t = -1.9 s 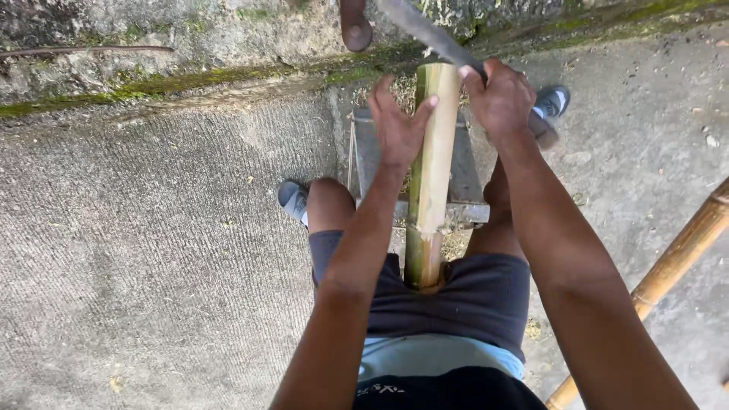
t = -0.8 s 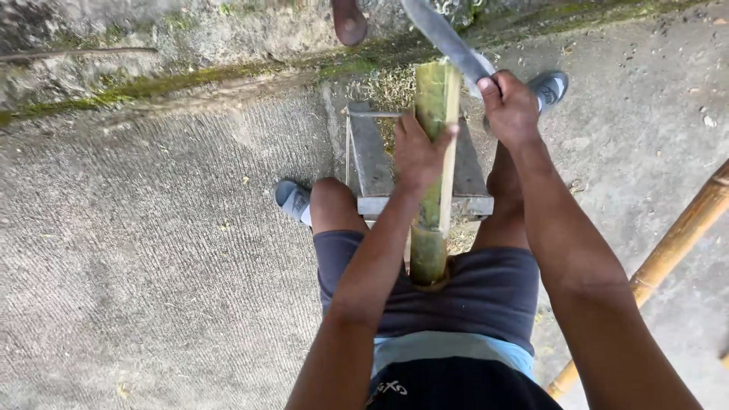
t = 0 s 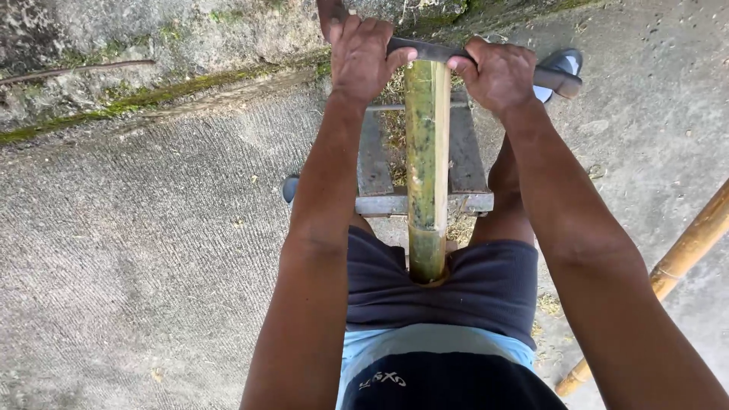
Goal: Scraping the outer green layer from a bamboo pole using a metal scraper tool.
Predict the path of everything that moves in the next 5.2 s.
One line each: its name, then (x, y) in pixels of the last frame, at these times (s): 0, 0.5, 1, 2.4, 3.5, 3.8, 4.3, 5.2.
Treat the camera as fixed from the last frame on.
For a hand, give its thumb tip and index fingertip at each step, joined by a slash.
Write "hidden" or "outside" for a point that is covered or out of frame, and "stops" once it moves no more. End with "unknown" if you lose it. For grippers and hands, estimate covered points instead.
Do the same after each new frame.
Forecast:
long metal knife: (458, 55) (457, 89) (456, 187) (462, 120) (466, 97) (466, 113) (461, 114) (462, 227)
left hand: (416, 56)/(388, 36) (420, 95)/(389, 78) (416, 189)/(396, 180) (418, 128)/(405, 117) (424, 95)/(405, 80) (426, 114)/(407, 101) (421, 116)/(397, 109) (423, 229)/(410, 211)
right hand: (445, 60)/(474, 66) (448, 94)/(473, 97) (451, 190)/(473, 194) (464, 120)/(482, 128) (460, 97)/(484, 100) (461, 116)/(481, 118) (456, 112)/(477, 125) (460, 231)/(482, 236)

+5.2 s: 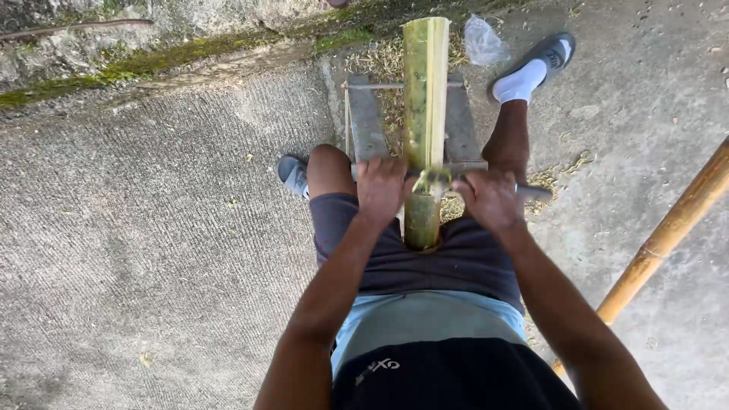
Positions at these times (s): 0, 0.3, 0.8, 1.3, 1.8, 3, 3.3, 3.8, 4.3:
long metal knife: (452, 180) (455, 144) (448, 35) (447, 123) (455, 123) (456, 177) (456, 156) (452, 64) (447, 125)
left hand: (416, 182)/(404, 166) (423, 144)/(399, 139) (417, 38)/(392, 27) (422, 125)/(399, 113) (421, 124)/(396, 118) (420, 180)/(397, 172) (418, 155)/(393, 149) (417, 69)/(389, 61) (411, 129)/(386, 119)
right hand: (451, 184)/(471, 191) (455, 146)/(475, 156) (445, 44)/(466, 49) (449, 128)/(465, 136) (452, 125)/(475, 135) (452, 176)/(464, 180) (454, 155)/(474, 167) (447, 70)/(466, 73) (440, 129)/(461, 133)

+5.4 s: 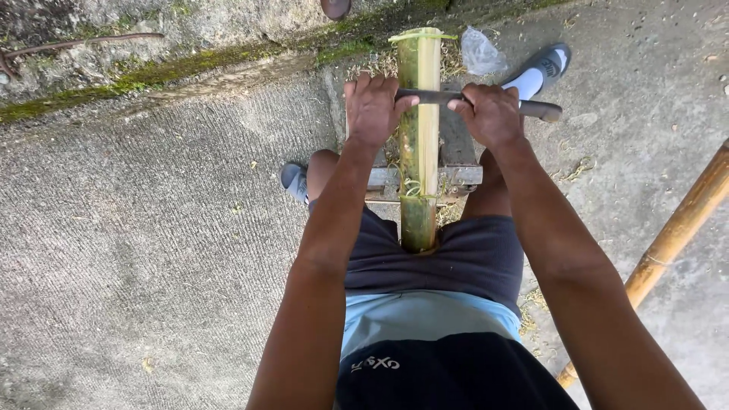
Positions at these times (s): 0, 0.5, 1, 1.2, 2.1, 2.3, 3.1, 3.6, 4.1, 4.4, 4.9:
long metal knife: (452, 99) (453, 143) (455, 201) (451, 135) (450, 174) (449, 141) (454, 210) (462, 56) (467, 92) (472, 68) (477, 48)
left hand: (420, 102)/(394, 96) (419, 145)/(396, 137) (420, 193)/(402, 182) (425, 137)/(402, 123) (420, 177)/(399, 166) (420, 148)/(400, 135) (419, 202)/(400, 187) (427, 57)/(404, 42) (392, 99)/(388, 88) (400, 68)/(387, 69) (394, 56)/(388, 49)
right hand: (447, 104)/(467, 108) (448, 146)/(469, 149) (455, 194)/(468, 196) (454, 139)/(466, 145) (446, 176)/(467, 180) (447, 151)/(466, 156) (453, 198)/(466, 197) (458, 62)/(482, 70) (463, 101)/(475, 92) (468, 67)/(485, 69) (478, 44)/(485, 49)

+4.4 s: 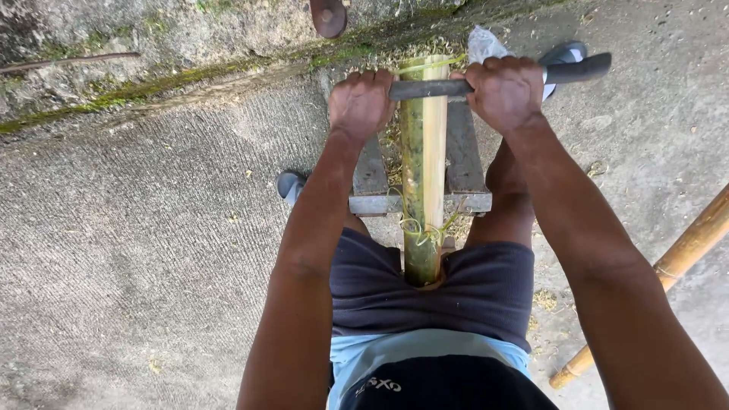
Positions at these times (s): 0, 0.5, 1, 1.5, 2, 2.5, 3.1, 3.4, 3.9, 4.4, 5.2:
long metal knife: (468, 85) (473, 66) (461, 69) (454, 83) (456, 80) (450, 79) (464, 67) (472, 42) (467, 48) (471, 118) (469, 211)
left hand: (394, 85)/(381, 86) (387, 74)/(381, 67) (385, 55)/(387, 50) (392, 61)/(385, 57) (387, 47)/(385, 51) (391, 41)/(386, 42) (395, 57)/(386, 56) (404, 48)/(385, 42) (415, 56)/(388, 51) (424, 119)/(399, 110) (430, 204)/(410, 198)
right hand: (464, 84)/(482, 87) (474, 61)/(481, 65) (467, 62)/(481, 77) (468, 70)/(477, 86) (464, 78)/(473, 76) (459, 74)/(468, 84) (472, 71)/(481, 55) (457, 48)/(474, 46) (443, 53)/(474, 54) (452, 121)/(479, 122) (463, 207)/(486, 210)

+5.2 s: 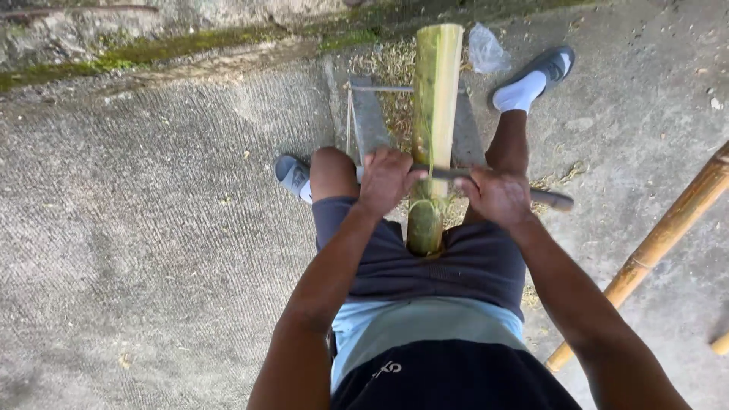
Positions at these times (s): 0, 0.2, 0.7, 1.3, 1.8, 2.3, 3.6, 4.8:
long metal knife: (462, 178) (463, 88) (464, 55) (460, 162) (457, 168) (463, 45) (453, 165) (452, 161)
left hand: (426, 170)/(406, 165) (423, 85)/(407, 81) (423, 52)/(400, 40) (422, 158)/(405, 143) (422, 166)/(405, 157) (426, 44)/(402, 34) (423, 163)/(403, 155) (428, 157)/(413, 146)
right hand: (458, 173)/(478, 178) (453, 91)/(480, 103) (454, 59)/(483, 67) (450, 163)/(473, 167) (451, 171)/(470, 175) (451, 50)/(479, 58) (452, 174)/(460, 174) (450, 173)/(463, 178)

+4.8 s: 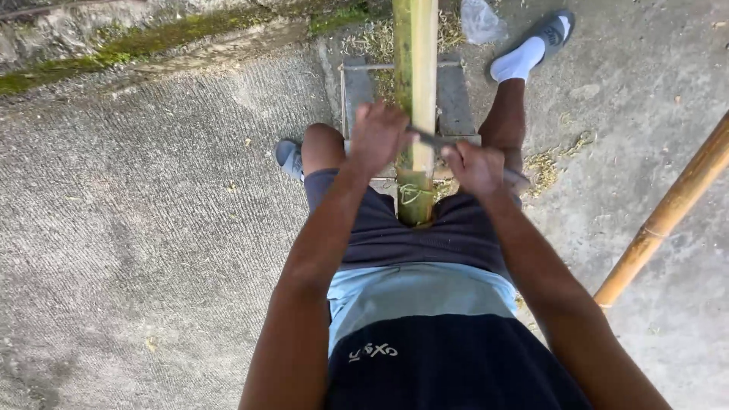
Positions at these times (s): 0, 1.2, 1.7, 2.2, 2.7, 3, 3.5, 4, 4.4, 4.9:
long metal knife: (445, 147) (442, 183) (447, 192) (442, 146) (445, 148) (442, 152) (444, 152) (447, 188) (443, 183) (443, 37)
left hand: (419, 144)/(404, 133) (418, 174)/(401, 165) (415, 181)/(401, 168) (409, 140)/(394, 127) (411, 145)/(401, 139) (413, 150)/(400, 141) (413, 148)/(394, 142) (417, 176)/(400, 164) (413, 175)/(398, 164) (404, 35)/(384, 26)
right hand: (444, 159)/(458, 164) (443, 183)/(450, 180) (445, 187)/(451, 183) (436, 152)/(452, 160) (440, 156)/(455, 160) (441, 164)/(456, 170) (441, 160)/(455, 164) (444, 185)/(459, 187) (442, 187)/(456, 189) (434, 38)/(457, 44)

